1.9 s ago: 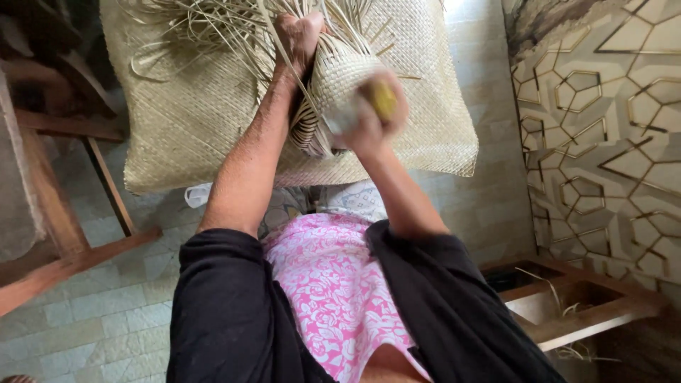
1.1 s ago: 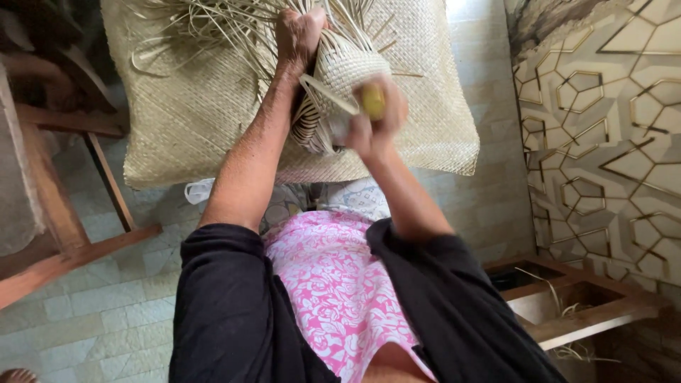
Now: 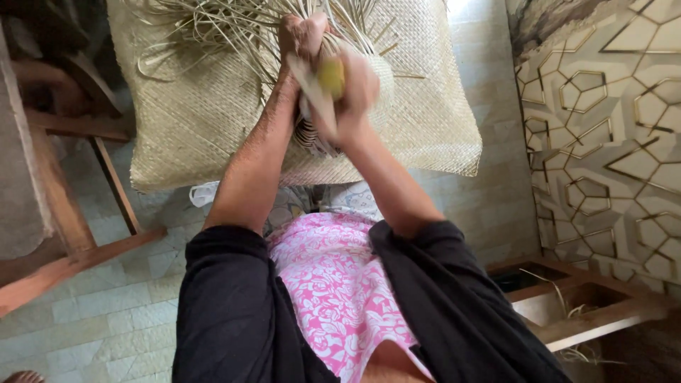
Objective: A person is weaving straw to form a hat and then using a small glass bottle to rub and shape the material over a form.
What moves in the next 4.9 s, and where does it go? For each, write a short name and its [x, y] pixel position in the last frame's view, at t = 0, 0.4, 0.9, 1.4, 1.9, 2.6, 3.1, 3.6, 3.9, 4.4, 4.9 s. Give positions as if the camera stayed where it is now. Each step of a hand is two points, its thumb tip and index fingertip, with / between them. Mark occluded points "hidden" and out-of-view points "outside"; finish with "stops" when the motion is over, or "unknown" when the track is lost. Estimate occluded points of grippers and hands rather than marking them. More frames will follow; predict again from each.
small glass bottle with gold cap: [325, 93] [360, 132] [365, 132] [372, 138] [371, 121] [345, 113] [360, 101] [365, 111] [367, 50] [367, 35] [366, 27]
right hand: [329, 80]/[324, 86] [365, 129]/[358, 117] [379, 133]/[372, 118] [386, 126]/[374, 110] [380, 97]/[380, 97] [348, 106]/[347, 92] [366, 95]/[355, 91] [372, 104]/[366, 96] [379, 37]/[370, 31] [382, 13]/[364, 23] outside/[367, 14]

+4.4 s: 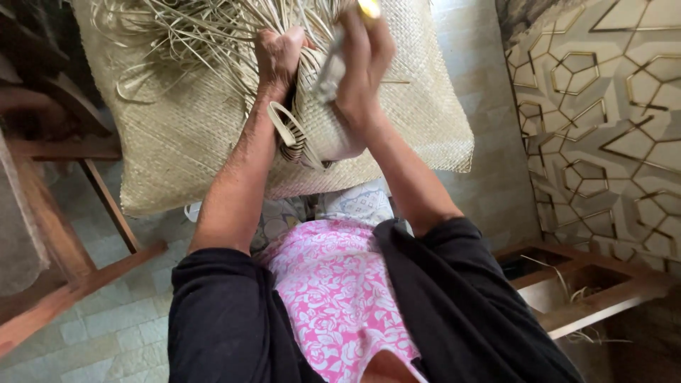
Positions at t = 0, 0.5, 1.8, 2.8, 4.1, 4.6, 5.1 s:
small glass bottle with gold cap: [340, 57] [337, 52] [396, 103] [269, 178] [223, 90] stops
left hand: [301, 41]/[297, 54] [304, 39]/[304, 53] [306, 40]/[309, 51] [286, 196]/[263, 175] [326, 110]/[290, 82] [320, 85]/[305, 68] [372, 158]/[369, 160]
right hand: [355, 30]/[339, 40] [358, 18]/[341, 31] [409, 76]/[391, 73] [272, 163]/[271, 150] [333, 108]/[341, 88] [330, 103]/[326, 80] [331, 107]/[330, 76]

